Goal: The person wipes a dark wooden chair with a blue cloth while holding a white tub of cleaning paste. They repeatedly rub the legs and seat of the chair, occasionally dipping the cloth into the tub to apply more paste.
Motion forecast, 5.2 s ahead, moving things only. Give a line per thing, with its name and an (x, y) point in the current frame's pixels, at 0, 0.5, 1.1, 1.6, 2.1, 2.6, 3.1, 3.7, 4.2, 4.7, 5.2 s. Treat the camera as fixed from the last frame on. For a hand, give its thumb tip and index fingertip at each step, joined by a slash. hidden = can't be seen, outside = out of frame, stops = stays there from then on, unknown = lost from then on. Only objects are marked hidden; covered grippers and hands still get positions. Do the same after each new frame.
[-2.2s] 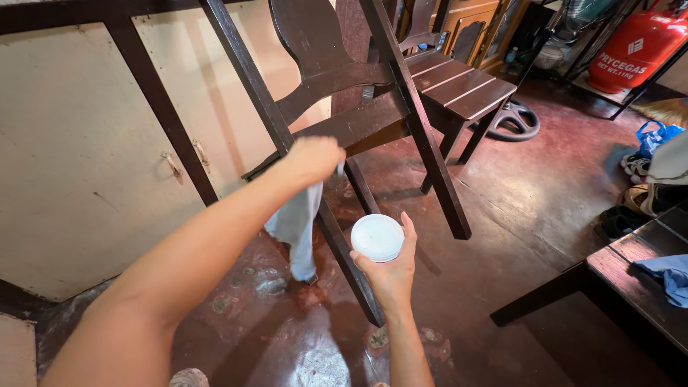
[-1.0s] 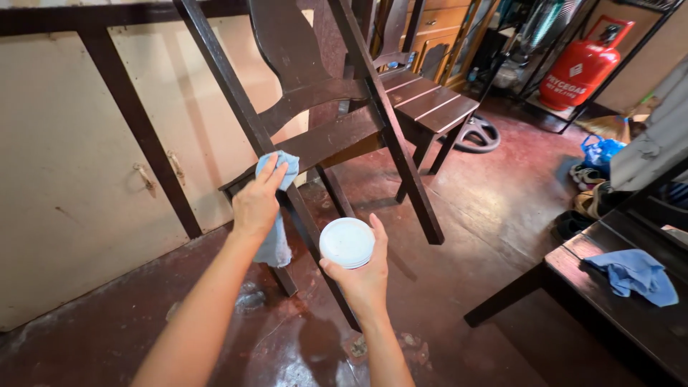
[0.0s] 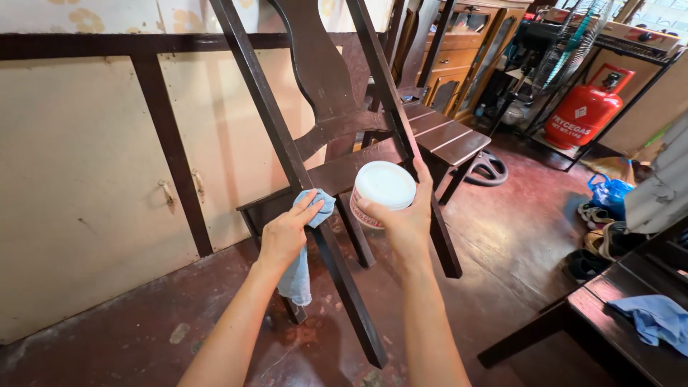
light blue cloth: (303, 234) (293, 222) (287, 209) (294, 212) (286, 226) (297, 215) (298, 229) (305, 196) (309, 233) (300, 229) (316, 264)
white tub of cleaning paste: (382, 192) (374, 201) (374, 200) (381, 203) (387, 201) (392, 201) (399, 201) (410, 200) (416, 201) (415, 200) (408, 199)
left hand: (297, 222)/(321, 201) (291, 190)/(313, 173) (295, 183)/(314, 176) (292, 191)/(319, 190) (314, 174)/(316, 169) (316, 155)/(312, 154) (324, 188)/(319, 186) (354, 183)/(350, 175) (335, 194)/(331, 191) (308, 180)/(309, 176) (307, 230)/(328, 219)
right hand: (364, 206)/(414, 163) (357, 214)/(400, 167) (357, 211)/(398, 165) (364, 213)/(405, 169) (369, 211)/(412, 169) (375, 210)/(417, 170) (383, 207)/(426, 171) (395, 205)/(437, 171) (402, 205)/(444, 173) (401, 204)/(442, 172) (394, 202)/(435, 169)

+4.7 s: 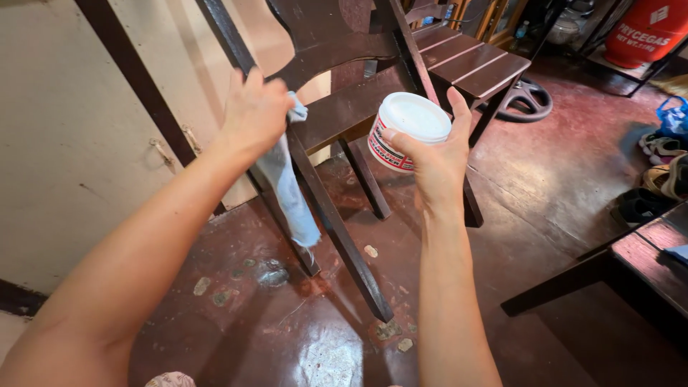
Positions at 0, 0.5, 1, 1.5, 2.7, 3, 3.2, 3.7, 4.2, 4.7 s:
light blue cloth: (284, 177) (302, 216) (301, 200) (309, 244) (288, 204) (290, 224) (335, 269) (276, 145) (295, 239) (267, 256)
white tub of cleaning paste: (410, 130) (401, 129) (405, 121) (401, 214) (389, 210) (392, 210) (393, 208) (393, 215) (381, 218) (354, 219)
left hand: (286, 119)/(289, 113) (289, 179)/(313, 164) (293, 200)/(318, 177) (299, 209)/(326, 184) (286, 178)/(314, 171) (290, 186)/(314, 172) (335, 271)/(355, 266) (270, 160)/(293, 139) (271, 186)/(285, 169) (277, 207)/(285, 196)
right hand: (389, 137)/(449, 89) (378, 134)/(439, 85) (379, 132)/(451, 73) (378, 225)/(450, 172) (363, 222)/(437, 170) (367, 222)/(440, 171) (369, 221)/(441, 171) (366, 226)/(438, 177) (351, 233)/(421, 175) (327, 248)/(387, 176)

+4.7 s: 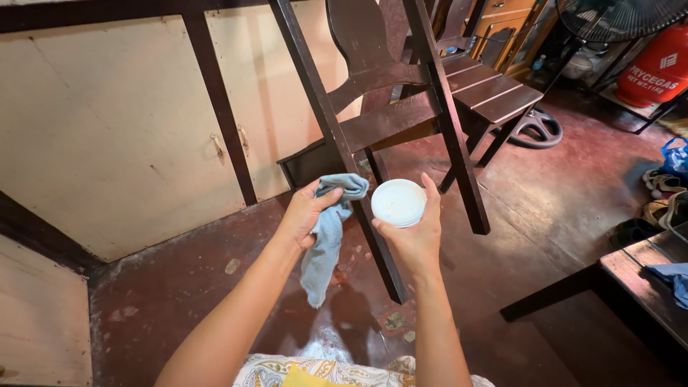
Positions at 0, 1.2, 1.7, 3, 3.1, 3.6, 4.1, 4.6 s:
light blue cloth: (328, 228) (334, 239) (310, 168) (296, 118) (300, 125) (318, 157) (341, 150) (404, 116)
white tub of cleaning paste: (399, 204) (380, 208) (394, 205) (392, 197) (391, 198) (401, 199) (414, 201) (425, 202)
left hand: (339, 192)/(345, 185) (331, 184)/(336, 178) (308, 150)/(320, 133) (308, 55)/(315, 46) unknown
right hand: (378, 223)/(425, 176) (363, 229)/(411, 175) (373, 221)/(425, 181) (370, 211)/(420, 177) (369, 211)/(419, 177) (378, 212)/(429, 181) (393, 212)/(439, 188) (405, 210)/(451, 189)

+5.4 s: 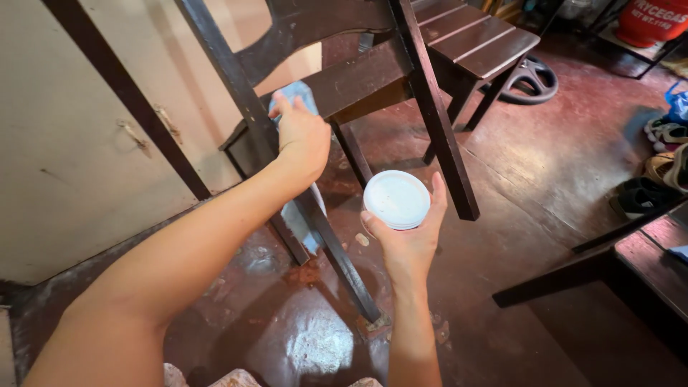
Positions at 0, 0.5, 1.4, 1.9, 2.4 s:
light blue cloth: (296, 134) (320, 126) (330, 164) (277, 185) (293, 207)
white tub of cleaning paste: (397, 200) (401, 200) (388, 199) (370, 207) (339, 209)
left hand: (311, 135)/(302, 120) (341, 120)/(332, 99) (346, 108)/(343, 106) (239, 146)/(253, 108) (272, 173)/(294, 153)
right hand: (365, 216)/(436, 175) (372, 214)/(441, 174) (360, 217)/(426, 175) (341, 227)/(408, 179) (311, 231)/(375, 177)

